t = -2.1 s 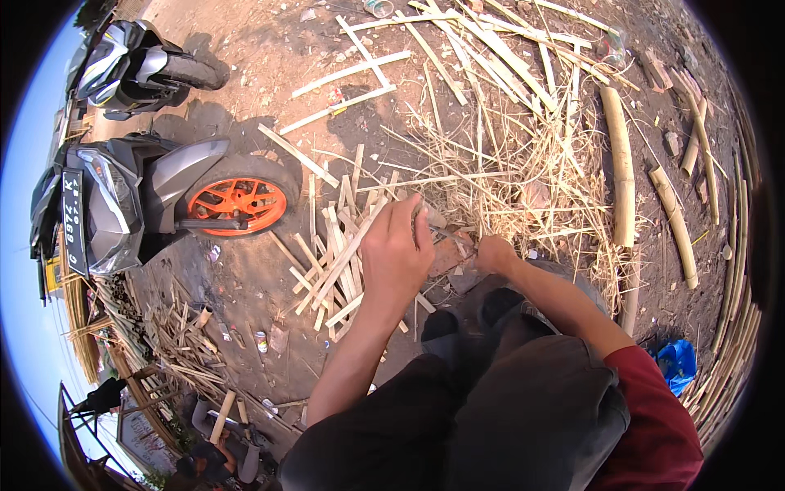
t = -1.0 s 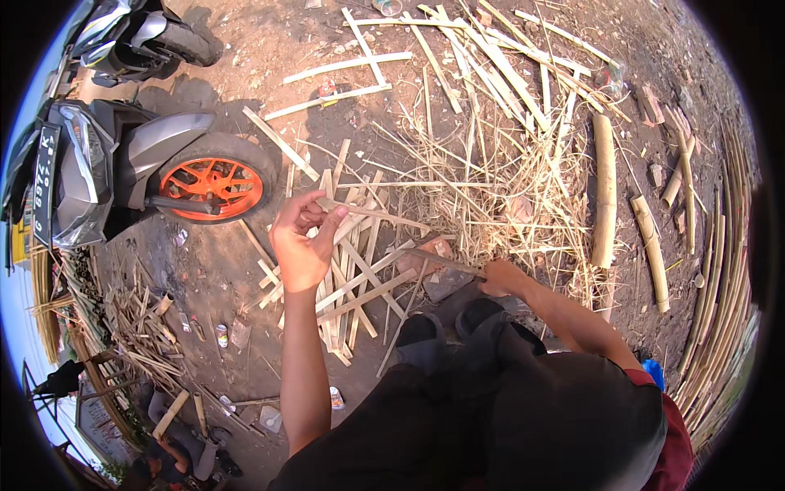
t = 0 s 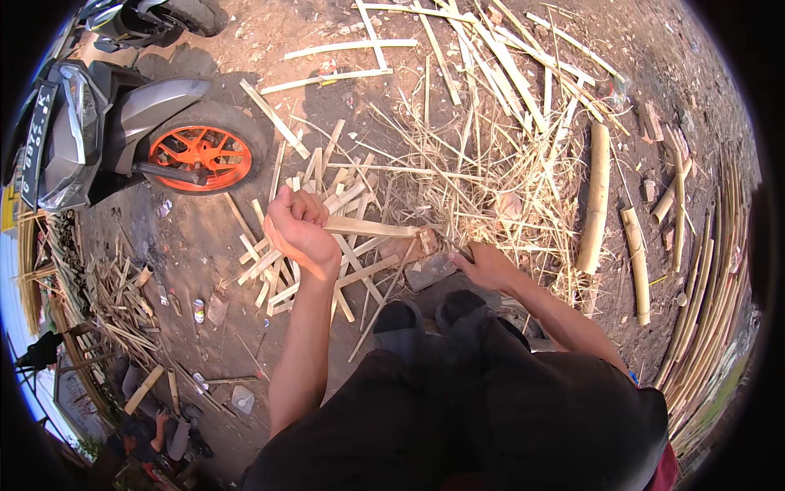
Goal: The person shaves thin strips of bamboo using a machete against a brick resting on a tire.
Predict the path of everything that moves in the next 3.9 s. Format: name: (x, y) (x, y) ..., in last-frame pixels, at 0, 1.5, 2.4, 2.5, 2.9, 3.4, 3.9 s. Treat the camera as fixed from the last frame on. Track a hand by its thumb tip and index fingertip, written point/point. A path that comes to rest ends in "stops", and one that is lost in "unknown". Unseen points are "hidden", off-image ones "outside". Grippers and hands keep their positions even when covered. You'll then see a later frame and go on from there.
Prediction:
machete: (446, 242) (440, 242) (439, 241) (438, 241) (456, 83) (447, 251) (433, 247)
flat bamboo strip: (356, 227) (357, 222) (365, 226) (371, 221) (381, 219) (380, 236) (394, 214)
left hand: (276, 191)/(291, 223) (291, 181)/(313, 205) (286, 180)/(304, 204) (296, 166)/(316, 193) (319, 151)/(344, 177) (299, 178)/(322, 204) (348, 156)/(361, 184)
right hand: (452, 258)/(471, 259) (466, 257)/(484, 271) (465, 252)/(486, 269) (468, 251)/(484, 278) (485, 171)/(488, 207) (474, 251)/(498, 270) (457, 256)/(476, 262)

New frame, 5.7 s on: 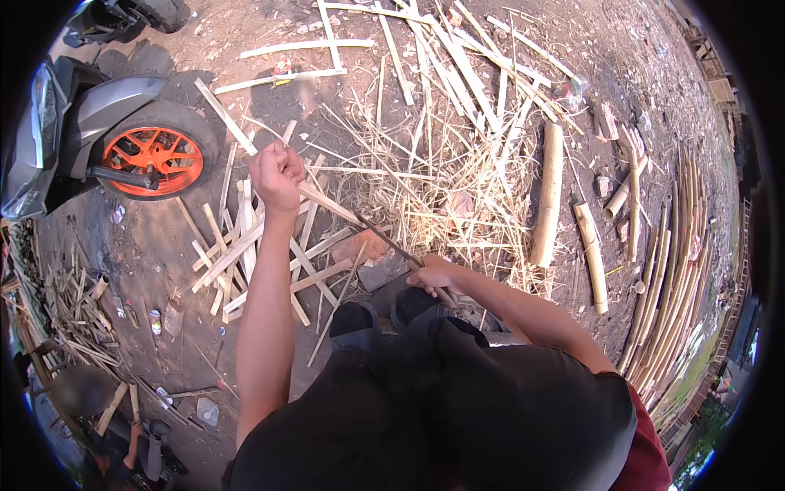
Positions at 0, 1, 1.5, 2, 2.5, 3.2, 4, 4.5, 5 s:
machete: (388, 241) (405, 244) (387, 220) (410, 192) (499, 91) (393, 206) (425, 216) (414, 253) (426, 208)
flat bamboo strip: (315, 196) (334, 205) (350, 205) (345, 204) (341, 203) (324, 209) (309, 227) (309, 238) (301, 253)
left hand: (276, 149)/(274, 171) (290, 150)/(300, 173) (310, 155)/(313, 179) (389, 173)/(380, 189) (289, 155)/(304, 177) (259, 173)/(261, 195) (226, 204)/(233, 226) (233, 209)/(243, 231) (178, 280)/(192, 289)
right hand: (407, 278)/(418, 283) (424, 260)/(432, 258) (395, 227)/(407, 244) (420, 195)/(432, 218) (487, 143)/(470, 156) (417, 237)/(434, 258) (442, 238)/(458, 252) (430, 264)/(447, 272) (445, 238)/(458, 257)

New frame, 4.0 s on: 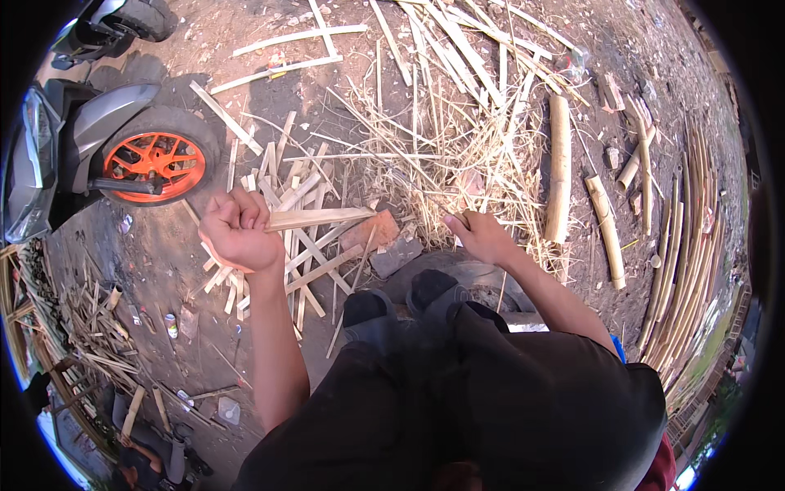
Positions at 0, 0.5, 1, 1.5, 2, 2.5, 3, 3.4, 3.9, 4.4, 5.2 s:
machete: (429, 198) (422, 237) (430, 190) (402, 231) (393, 224) (367, 219) (393, 231) (398, 231) (397, 222) (395, 174) (360, 91)
flat bamboo strip: (307, 217) (308, 228) (302, 245) (297, 247) (296, 245) (298, 245) (301, 248) (299, 245) (303, 246) (301, 201) (346, 145)
left hand: (219, 201)/(229, 223) (228, 206)/(240, 227) (179, 283)/(194, 291) (188, 273)/(205, 285) (192, 271)/(210, 283) (197, 267)/(216, 281) (201, 267)/(218, 282) (206, 262)/(221, 279) (212, 266)/(227, 279) (273, 336)/(281, 327) (274, 114)/(264, 97)
right hand: (448, 219)/(466, 233) (439, 247)/(457, 254) (452, 219)/(467, 238) (431, 249)/(447, 260) (427, 247)/(441, 260) (409, 246)/(424, 253) (416, 237)/(432, 250) (419, 245)/(440, 257) (417, 241)/(431, 254) (392, 193)/(395, 221) (373, 227)/(384, 208)

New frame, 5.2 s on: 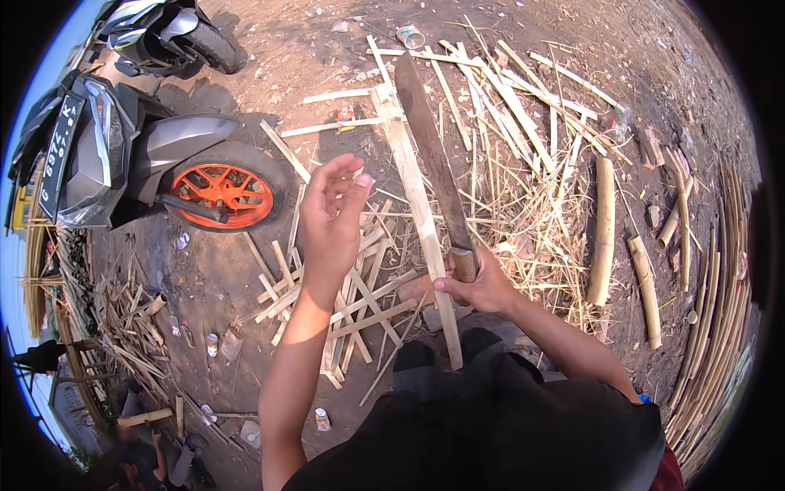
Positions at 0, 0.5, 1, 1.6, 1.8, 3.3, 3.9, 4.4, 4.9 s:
machete: (434, 160) (385, 202) (425, 189) (411, 243) (404, 261) (403, 258) (398, 263) (418, 254) (538, 139)
flat bamboo strip: (420, 209) (381, 244) (359, 254) (406, 290) (420, 301) hidden (427, 278) (434, 275) (439, 256)
left hand: (366, 178)/(356, 159) (330, 176)/(345, 160) (370, 262)/(345, 238) (403, 299)/(388, 279) (407, 311)/(395, 294) (246, 279)/(254, 227) (367, 231)/(381, 275) (368, 185)/(386, 219) (375, 176)/(391, 212)
right hand: (438, 286)/(448, 269) (430, 314)/(427, 295) (458, 280)/(462, 282) (465, 294)/(458, 320) (460, 303)/(470, 318) (465, 296)/(475, 314) (454, 297)/(456, 313) (459, 289)/(458, 306) (557, 197)/(518, 249)

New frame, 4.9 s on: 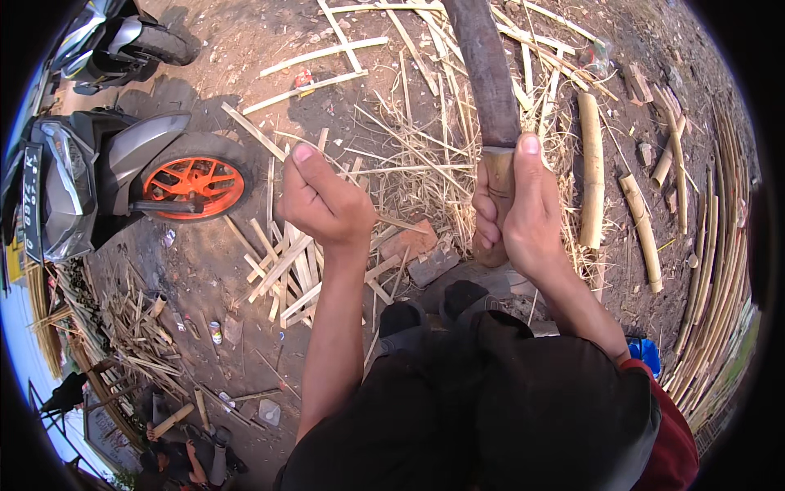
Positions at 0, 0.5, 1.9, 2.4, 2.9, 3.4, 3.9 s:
machete: (488, 74) (390, 215) (358, 203) (354, 155) (377, 205) (374, 217) (382, 211)
flat bamboo strip: (386, 220) (394, 217) (330, 200) (356, 223) (379, 236) (368, 216) (376, 213)
left hand: (300, 147)/(328, 179) (308, 147)/(335, 177) (272, 204)/(281, 166) (298, 188)/(315, 220) (320, 171)/(341, 197) (294, 175)/(319, 199) (302, 167)/(331, 190)
right hand: (520, 138)/(480, 201) (422, 242)/(438, 248) (398, 230)/(414, 251) (409, 201)/(415, 245) (418, 234)/(419, 264) (412, 240)/(430, 256) (421, 236)/(432, 252)

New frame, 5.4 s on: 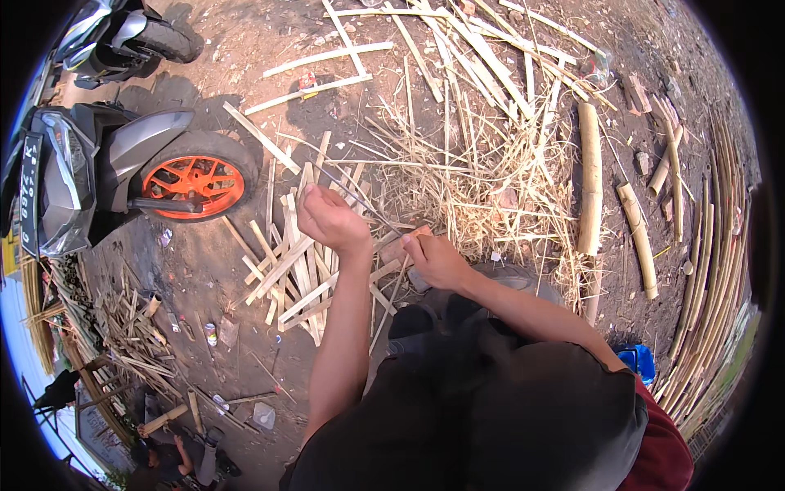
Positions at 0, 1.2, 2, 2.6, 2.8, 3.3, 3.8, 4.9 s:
machete: (370, 211) (379, 215) (326, 225) (320, 210) (326, 223) (365, 214) (320, 211) (306, 222)
flat bamboo strip: (379, 243) (360, 222) (355, 236) (354, 225) (355, 223) (361, 215) (357, 216) (354, 217)
left hand: (307, 187)/(331, 209) (290, 203)/(317, 224) (295, 239)/(310, 257) (298, 219)/(299, 232) (307, 218)/(295, 228) (315, 195)/(297, 206) (312, 207)/(293, 220) (292, 208)/(273, 228)
right hand: (407, 239)/(414, 259) (418, 242)/(425, 255) (375, 257)/(385, 270) (381, 244)/(394, 263) (380, 245)/(393, 262) (404, 241)/(417, 260) (377, 239)/(392, 253) (369, 245)/(389, 258)

